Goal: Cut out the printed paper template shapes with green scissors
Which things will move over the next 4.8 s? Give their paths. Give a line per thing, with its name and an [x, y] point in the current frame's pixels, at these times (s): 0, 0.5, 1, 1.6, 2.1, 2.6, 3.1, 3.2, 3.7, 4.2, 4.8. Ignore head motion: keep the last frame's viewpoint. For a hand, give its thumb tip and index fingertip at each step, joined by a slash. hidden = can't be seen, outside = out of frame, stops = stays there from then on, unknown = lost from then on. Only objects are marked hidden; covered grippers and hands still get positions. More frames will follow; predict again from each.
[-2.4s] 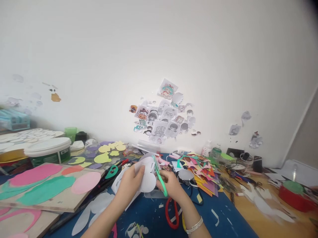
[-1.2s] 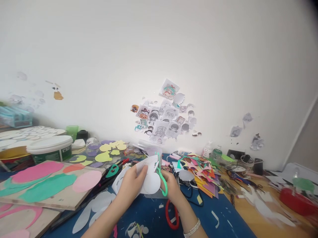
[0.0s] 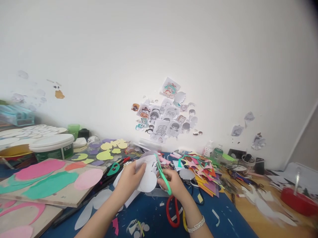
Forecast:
green scissors: [162, 173] [161, 173] [162, 174] [161, 175] [161, 174] [161, 175] [161, 174] [161, 175] [161, 177] [160, 181] [153, 177]
white printed paper template: [148, 172] [148, 173] [147, 173] [147, 174] [147, 174] [147, 174] [147, 174] [147, 174] [144, 176] [137, 180] [136, 167]
left hand: [147, 164]/[147, 169] [147, 164]/[146, 169] [145, 164]/[146, 166] [146, 165]/[145, 168] [147, 165]/[145, 169] [147, 164]/[145, 168] [147, 164]/[146, 169] [147, 164]/[145, 168] [145, 166]/[145, 169] [143, 168]/[142, 172] [154, 168]/[150, 176]
right hand: [156, 181]/[157, 182] [156, 180]/[157, 182] [156, 181]/[156, 182] [156, 181]/[156, 182] [155, 180]/[155, 181] [154, 181]/[155, 182] [155, 180]/[155, 181] [155, 180]/[156, 182] [156, 184]/[157, 187] [156, 190]/[160, 193] [145, 183]/[155, 185]

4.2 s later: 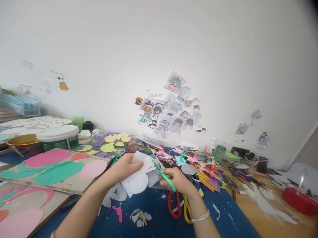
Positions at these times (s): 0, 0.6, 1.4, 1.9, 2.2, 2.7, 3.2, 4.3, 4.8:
green scissors: [163, 175] [156, 170] [154, 171] [156, 170] [156, 170] [156, 172] [158, 174] [158, 171] [158, 170]
white printed paper template: [141, 173] [140, 160] [136, 153] [138, 155] [139, 153] [140, 153] [143, 154] stops
left hand: [146, 161]/[145, 165] [157, 162]/[153, 169] [149, 153]/[144, 171] [152, 157]/[147, 172] [152, 155]/[146, 173] [151, 157]/[142, 175] [152, 159]/[142, 176] [152, 156]/[148, 170] unknown
right hand: [159, 183]/[162, 185] [148, 175]/[158, 178] [147, 179]/[150, 179] [149, 177]/[150, 177] [149, 178]/[151, 178] [151, 180]/[152, 180] [152, 181]/[152, 182] [153, 178]/[151, 177] [154, 176]/[152, 176]

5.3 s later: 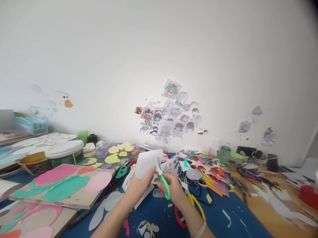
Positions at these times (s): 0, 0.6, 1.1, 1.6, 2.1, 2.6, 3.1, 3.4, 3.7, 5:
green scissors: [162, 177] [161, 180] [162, 179] [163, 179] [164, 179] [165, 178] [165, 177] [166, 177] [166, 178] [168, 173]
white printed paper template: [149, 163] [149, 170] [149, 171] [150, 172] [151, 173] [153, 173] [155, 173] [155, 173] [152, 174] [153, 167]
left hand: [154, 164]/[151, 178] [152, 168]/[149, 168] [153, 168]/[151, 169] [155, 169]/[152, 171] [155, 169]/[154, 170] [158, 169]/[157, 169] [160, 169]/[160, 172] [159, 170]/[159, 172] [156, 171]/[156, 170] [155, 181]/[156, 173]
right hand: [157, 183]/[156, 183] [155, 187]/[154, 186] [156, 184]/[155, 183] [157, 184]/[155, 182] [157, 184]/[156, 182] [158, 183]/[157, 182] [158, 182]/[156, 181] [159, 181]/[157, 182] [158, 183]/[157, 183] [159, 177]/[159, 176]

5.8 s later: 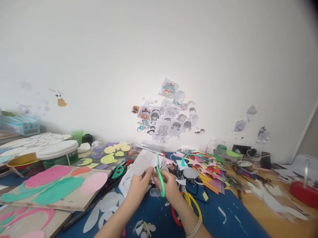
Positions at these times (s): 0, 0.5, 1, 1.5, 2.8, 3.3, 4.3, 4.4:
white printed paper template: [146, 163] [147, 163] [146, 162] [146, 162] [150, 160] [152, 158] [155, 162] [155, 162]
left hand: [154, 166]/[154, 173] [154, 166]/[153, 172] [152, 166]/[152, 173] [151, 167]/[150, 175] [150, 166]/[147, 172] [149, 164]/[146, 173] [149, 164]/[145, 176] [149, 165]/[145, 176]
right hand: [151, 181]/[152, 178] [153, 180]/[155, 181] [152, 183]/[155, 184] [153, 184]/[155, 186] [151, 189]/[155, 190] [151, 184]/[153, 187] [149, 190]/[154, 189] [149, 190]/[154, 188]

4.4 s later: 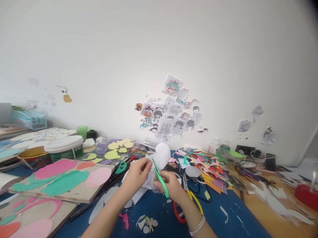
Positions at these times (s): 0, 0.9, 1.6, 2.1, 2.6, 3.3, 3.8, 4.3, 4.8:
left hand: [152, 162]/[148, 172] [153, 164]/[151, 173] [154, 164]/[151, 172] [156, 163]/[154, 170] [157, 163]/[154, 170] [153, 159]/[151, 164] [155, 161]/[152, 166] stops
right hand: [152, 186]/[156, 185] [154, 185]/[157, 184] [154, 184]/[157, 185] [157, 182]/[153, 173] [156, 183]/[156, 167] [156, 181]/[156, 165] stops

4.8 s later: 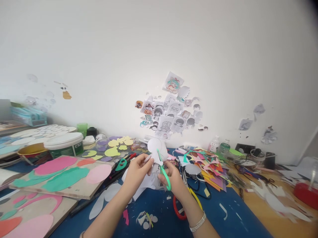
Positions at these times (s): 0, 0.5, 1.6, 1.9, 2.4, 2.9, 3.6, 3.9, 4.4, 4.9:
green scissors: [162, 170] [162, 172] [167, 173] [168, 173] [168, 175] [167, 176] stops
white printed paper template: [157, 155] [154, 155] [156, 159] [158, 164] [157, 170] [158, 169] [156, 168] [156, 167] [159, 171] [160, 170]
left hand: [155, 158]/[153, 164] [155, 158]/[155, 161] [157, 162]/[157, 161] [159, 164]/[158, 163] [157, 162]/[155, 163] [158, 162]/[158, 165] [158, 161]/[164, 167] [159, 162]/[163, 169] [162, 163]/[162, 162] [161, 162]/[161, 162]
right hand: [158, 176]/[157, 162] [156, 178]/[157, 162] [163, 178]/[156, 165] [162, 177]/[158, 166] [160, 181]/[158, 164] [160, 181]/[158, 163] [161, 179]/[154, 166] [162, 179]/[153, 170] [158, 179]/[156, 166] [157, 176]/[155, 164]

